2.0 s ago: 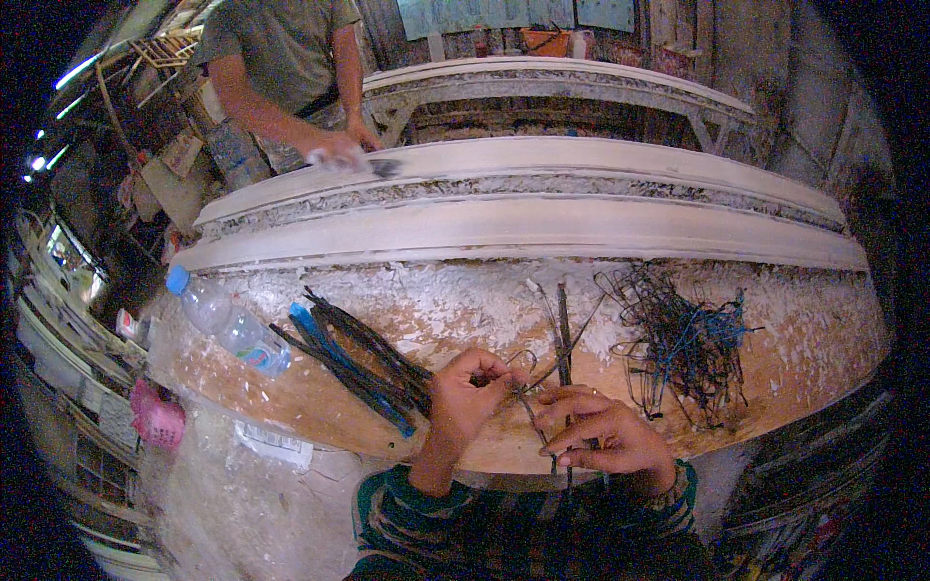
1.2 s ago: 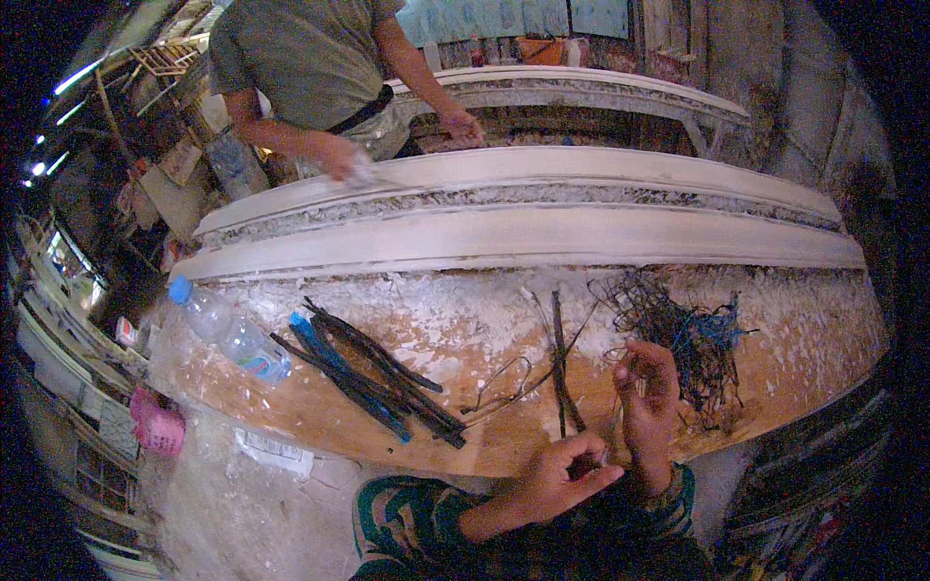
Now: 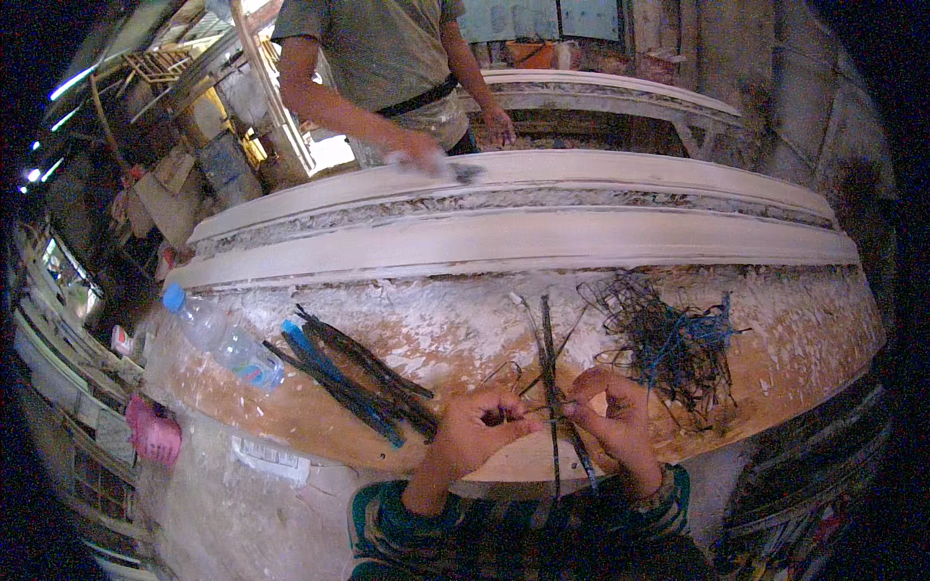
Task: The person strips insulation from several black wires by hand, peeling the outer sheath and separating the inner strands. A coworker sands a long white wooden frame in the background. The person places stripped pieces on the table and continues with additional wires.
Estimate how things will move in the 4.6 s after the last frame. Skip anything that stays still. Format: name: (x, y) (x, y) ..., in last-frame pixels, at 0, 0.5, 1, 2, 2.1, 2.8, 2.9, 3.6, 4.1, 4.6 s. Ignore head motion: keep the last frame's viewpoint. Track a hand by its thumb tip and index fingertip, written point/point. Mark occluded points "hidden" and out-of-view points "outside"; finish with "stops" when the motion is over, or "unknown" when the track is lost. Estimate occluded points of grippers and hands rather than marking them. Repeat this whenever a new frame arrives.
thin black wire strip: (543, 408) (574, 424) (504, 419) (578, 428) (578, 427) (508, 433) (515, 433) (585, 424) (515, 414) (523, 421)
left hand: (537, 426)/(524, 419) (566, 469)/(545, 461) (487, 384)/(465, 394) (578, 472)/(562, 463) (582, 474)/(564, 465) (492, 383)/(480, 381) (499, 388)/(488, 385) (587, 479)/(578, 467) (481, 384)/(468, 380) (516, 402)/(514, 394)
right hand: (565, 414)/(575, 407) (582, 383)/(582, 368) (549, 456)/(537, 442) (582, 388)/(586, 377) (584, 387)/(587, 374) (536, 475)/(525, 464) (542, 476)/(533, 464) (584, 385)/(584, 382) (542, 441)/(533, 427) (541, 459)/(540, 443)

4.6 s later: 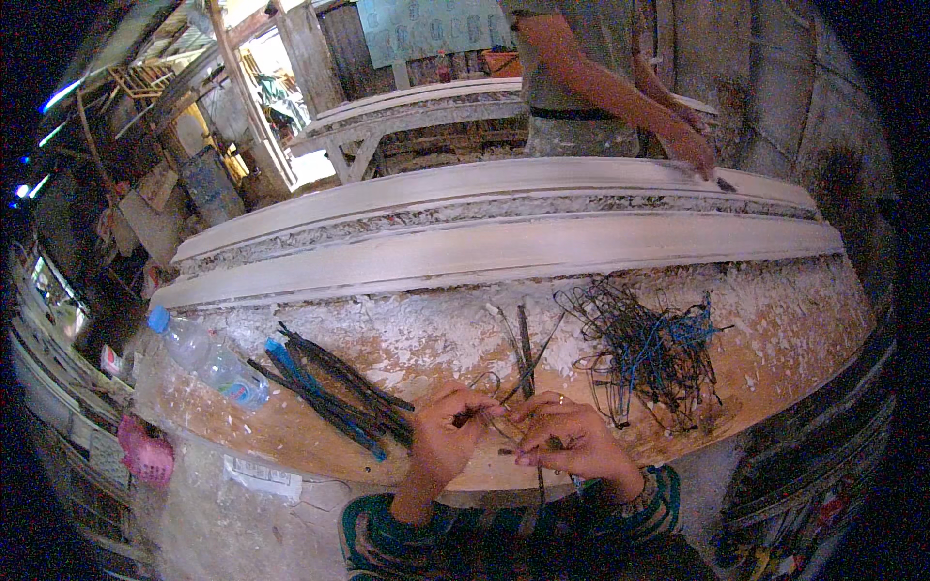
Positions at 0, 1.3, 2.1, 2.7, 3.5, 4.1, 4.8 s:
thin black wire strip: (503, 430) (491, 416) (610, 395) hidden hidden hidden hidden
flat black wire strip: (514, 389) (514, 389) (514, 389) (530, 408) (524, 410) (526, 392) (516, 381)
left hand: (495, 411)/(493, 403) (453, 400)/(451, 388) (496, 412)/(488, 396) (497, 427)/(493, 418) (455, 430)/(458, 419) (448, 408)/(449, 400) (493, 448)/(491, 438)
right hand: (522, 466)/(520, 451) (531, 437)/(527, 426) (624, 388)/(625, 384) (572, 399)/(562, 363) (656, 383)/(640, 398) (692, 369)/(677, 359) (592, 480)/(587, 474)

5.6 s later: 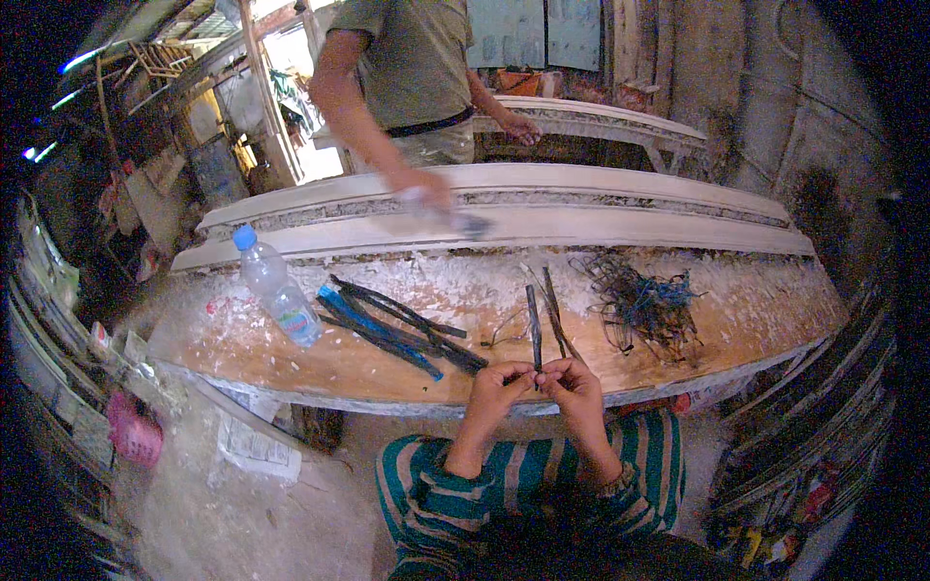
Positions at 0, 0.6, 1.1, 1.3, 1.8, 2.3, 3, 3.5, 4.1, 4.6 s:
flat black wire strip: (533, 322) (507, 328) (496, 334) (499, 335) (507, 346) (518, 347) (562, 367) (594, 362) (556, 385) (560, 401)
left hand: (531, 376)/(534, 373) (531, 374)/(533, 372) (524, 366)/(524, 378) (524, 365)/(524, 376) (532, 375)/(530, 380) (548, 388)/(547, 386) (555, 399)/(541, 383) (558, 400)/(547, 381) (565, 411)/(567, 405) (569, 408)/(560, 387)
right hand: (542, 378)/(544, 370) (542, 370)/(543, 366) (543, 381)/(543, 376) (539, 393)/(537, 381) (547, 391)/(547, 388) (564, 392)/(558, 402) (561, 415)/(557, 413) (569, 409)/(570, 404) (577, 401)/(575, 405) (579, 398)/(577, 399)

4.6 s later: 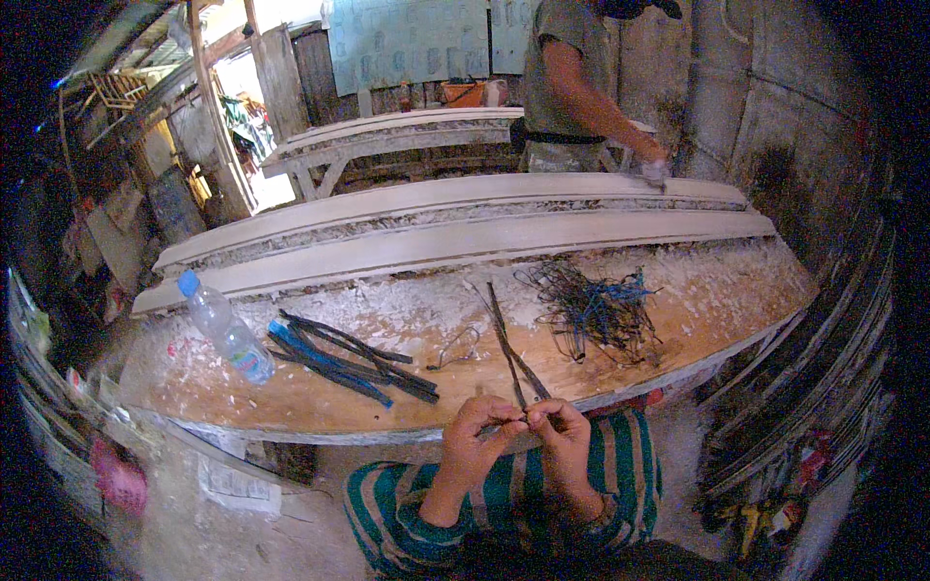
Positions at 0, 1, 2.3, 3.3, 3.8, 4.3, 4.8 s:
flat black wire strip: (511, 418) (513, 400) (519, 401) (499, 430) (517, 426) (513, 422) (504, 422)
left hand: (521, 425)/(509, 406) (520, 419)/(513, 409) (514, 424)/(514, 415) (483, 415)/(481, 420) (519, 443)/(516, 415) (490, 415)/(486, 405) (484, 400)/(485, 402)
right hand: (530, 414)/(529, 414) (524, 427)/(528, 423) (522, 428)/(526, 423) (508, 451)/(517, 437) (517, 442)/(522, 437) (536, 435)/(540, 427) (523, 457)/(519, 442)

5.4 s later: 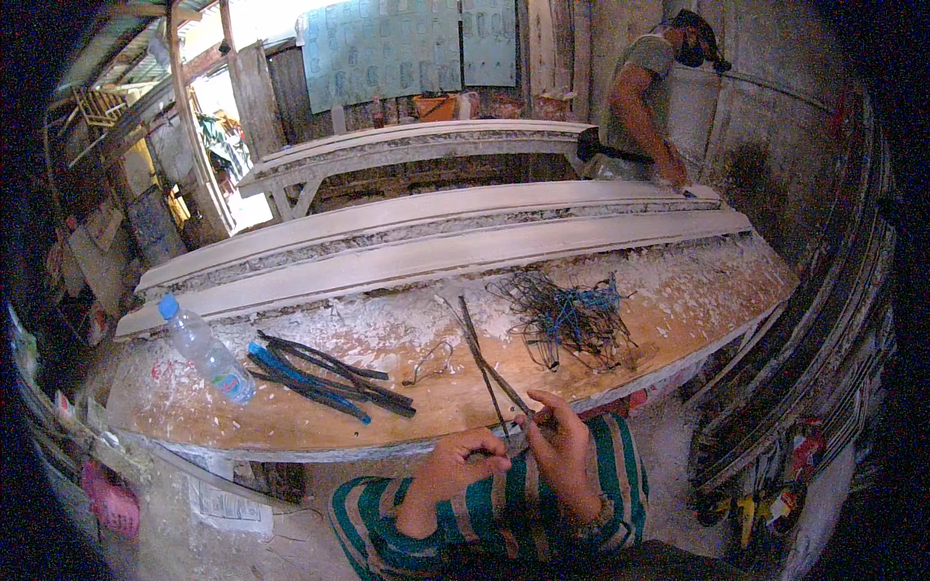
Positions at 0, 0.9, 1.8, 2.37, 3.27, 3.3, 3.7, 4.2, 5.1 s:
flat black wire strip: (519, 442) (454, 445) (523, 444) (462, 449) (480, 433) (478, 433) (464, 449) (523, 441) (461, 446)
left hand: (509, 463)/(502, 457) (436, 408)/(427, 407) (504, 482)/(488, 470) (449, 413)/(435, 416) (458, 434)/(440, 433) (451, 424)/(433, 426) (452, 420)/(445, 421) (509, 470)/(509, 462) (453, 417)/(444, 416)
right hand: (528, 422)/(532, 397) (480, 493)/(474, 481) (540, 416)/(545, 408) (481, 490)/(475, 477) (514, 442)/(512, 434) (509, 449)/(507, 442) (487, 488)/(482, 478) (538, 422)/(549, 422) (479, 494)/(471, 484)

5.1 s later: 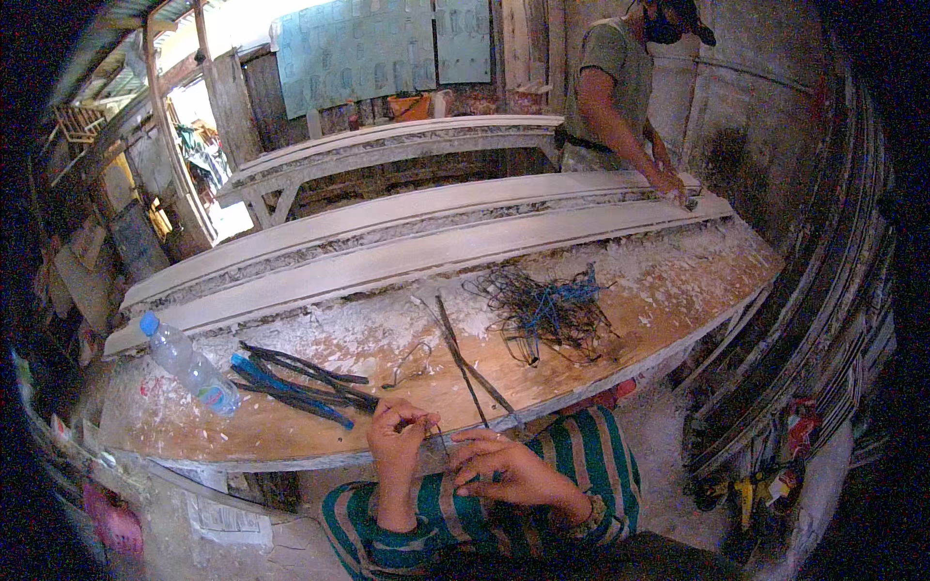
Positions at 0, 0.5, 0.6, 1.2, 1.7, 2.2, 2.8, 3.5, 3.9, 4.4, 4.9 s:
flat black wire strip: (443, 447) (491, 433) (518, 432) (533, 427) (473, 414) (444, 430) (518, 356) hidden hidden hidden hidden
black wire strip with bluish end: (472, 370) (472, 370) (472, 370) (472, 370) (472, 370) (472, 370) (472, 370) (467, 394) (498, 432) (503, 427) (513, 412)
left hand: (434, 419)/(425, 418) (478, 443)/(481, 436) (495, 457)/(497, 450) (530, 469)/(518, 462) (440, 408)/(440, 406) (415, 404)/(412, 405) (398, 398)/(391, 385) (459, 422)/(474, 402) (447, 443)/(454, 428) (427, 428)/(435, 421) (443, 423)/(446, 416)
right hand: (464, 495)/(455, 485) (506, 422)/(514, 421) (528, 406)/(537, 404) (543, 393)/(544, 388) (516, 423)/(517, 421) (479, 456)/(482, 455) (519, 375)/(516, 360) (501, 438)/(494, 429) (542, 434)/(543, 433) (598, 410)/(589, 418) (614, 397)/(608, 382)

